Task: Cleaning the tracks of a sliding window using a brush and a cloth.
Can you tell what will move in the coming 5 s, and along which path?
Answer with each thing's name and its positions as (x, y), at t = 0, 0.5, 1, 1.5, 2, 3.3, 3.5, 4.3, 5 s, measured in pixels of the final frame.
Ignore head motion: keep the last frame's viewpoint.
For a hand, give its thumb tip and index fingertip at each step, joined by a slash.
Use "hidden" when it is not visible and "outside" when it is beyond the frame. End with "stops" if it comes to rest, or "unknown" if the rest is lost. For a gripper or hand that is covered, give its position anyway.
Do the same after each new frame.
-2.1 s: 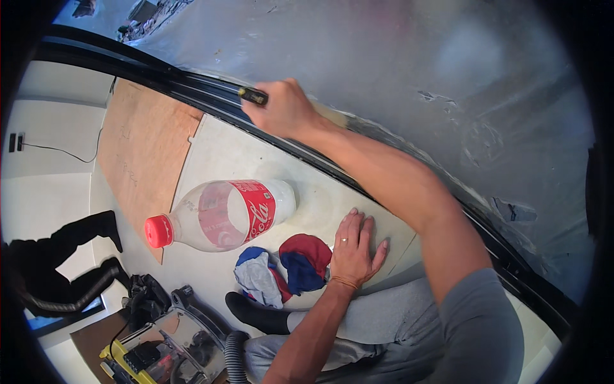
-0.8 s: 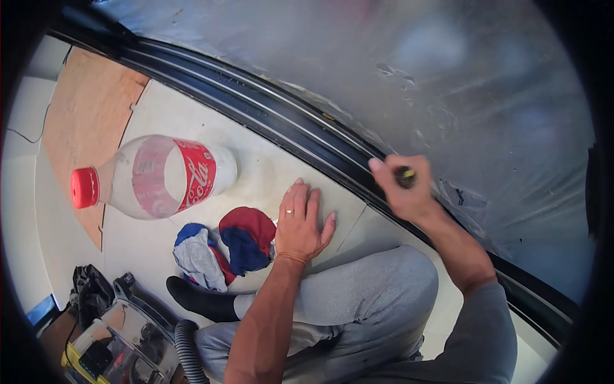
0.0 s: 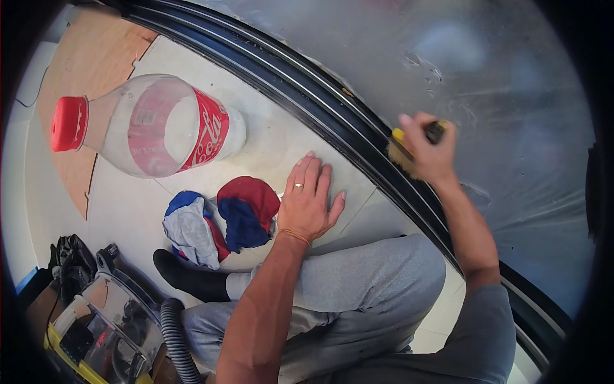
yellow paintbrush with black handle tip: (413, 144) (337, 39) (356, 87) (399, 116) (256, 38) (369, 76) (369, 147) (358, 118) (288, 40)
right hand: (400, 106)/(409, 136) outside/(339, 9) (338, 42)/(347, 69) (411, 58)/(417, 104) outside/(245, 14) (407, 17)/(383, 39) (365, 135)/(367, 137) (373, 76)/(365, 109) outside/(294, 10)

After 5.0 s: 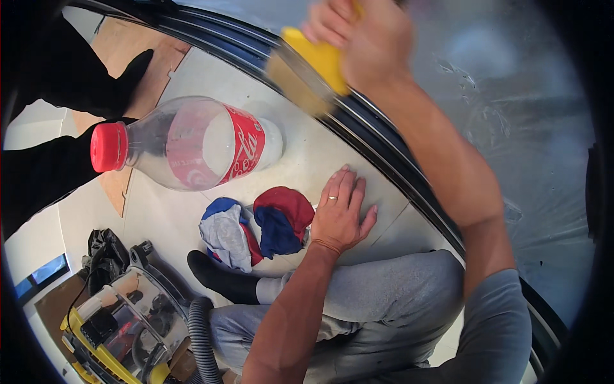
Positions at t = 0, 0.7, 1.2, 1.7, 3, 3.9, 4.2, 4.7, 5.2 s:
yellow paintbrush with black handle tip: (326, 56) (288, 50) (447, 190) (294, 97) (412, 147) (300, 35) (290, 76) (301, 52) (357, 119)
large plastic Coca-Cola bottle: (194, 144) (194, 144) (194, 144) (170, 154) (146, 215) stops
left hand: (373, 206)/(364, 177) (377, 204)/(368, 176) (333, 206)/(299, 188) (200, 141)/(132, 143) (329, 166)/(324, 158) (326, 163)/(300, 140) stops
right hand: outside/(330, 25) (280, 4)/(287, 17) (465, 161)/(474, 140) (276, 78)/(289, 61) (419, 112)/(441, 113) outside/(296, 8) (255, 67)/(284, 84) (305, 12)/(308, 33) (383, 151)/(372, 127)

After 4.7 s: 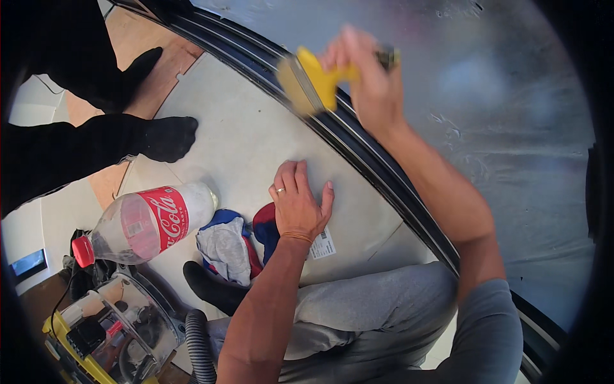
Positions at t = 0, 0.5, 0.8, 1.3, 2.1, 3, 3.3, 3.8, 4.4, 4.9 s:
yellow paintbrush with black handle tip: (328, 77) (363, 143) (364, 145) (249, 50) (239, 49) (278, 43) (372, 147) (260, 47) (291, 102) (253, 26)
right hand: (340, 41)/(335, 60) (386, 173)/(376, 151) (391, 181)/(378, 135) (253, 53)/(268, 52) (248, 50)/(256, 51) (308, 52)/(300, 48) (393, 160)/(381, 138) (287, 55)/(279, 45) (316, 106)/(315, 102) (280, 37)/(274, 25)

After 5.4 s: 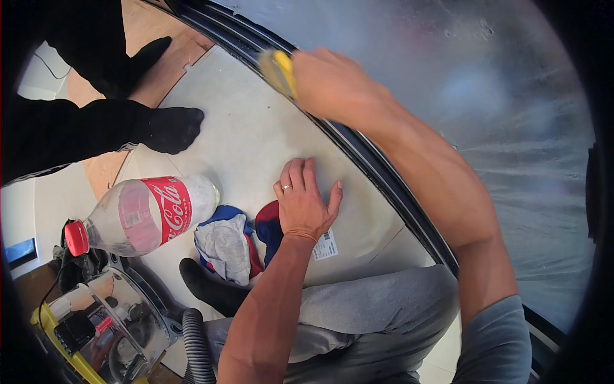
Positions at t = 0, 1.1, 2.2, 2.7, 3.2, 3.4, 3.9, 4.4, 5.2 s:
yellow paintbrush with black handle tip: (285, 72) (283, 26) (347, 79) (290, 9) (295, 38) (271, 14) (388, 94) (305, 23) (369, 130)
right hand: (310, 78)/(308, 77) (307, 35)/(307, 27) (373, 92)/(368, 85) (312, 14)/(310, 9) (312, 52)/(313, 49) (285, 18)/(285, 14) (418, 106)/(413, 94) (337, 30)/(335, 24) (383, 162)/(387, 152)

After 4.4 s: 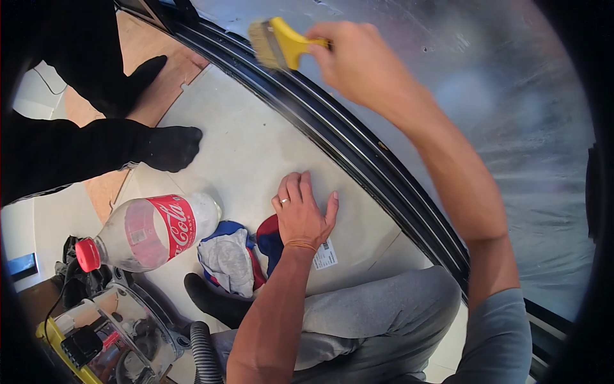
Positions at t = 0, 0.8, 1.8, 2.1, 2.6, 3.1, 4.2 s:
yellow paintbrush with black handle tip: (292, 44) (357, 143) (260, 82) (309, 30) (254, 86) (318, 129) (224, 46)
right hand: (323, 49)/(321, 42) (372, 173)/(376, 163) (228, 75)/(244, 77) (292, 8)/(313, 23) (226, 87)/(238, 84) (299, 125)/(315, 135) (217, 45)/(224, 46)

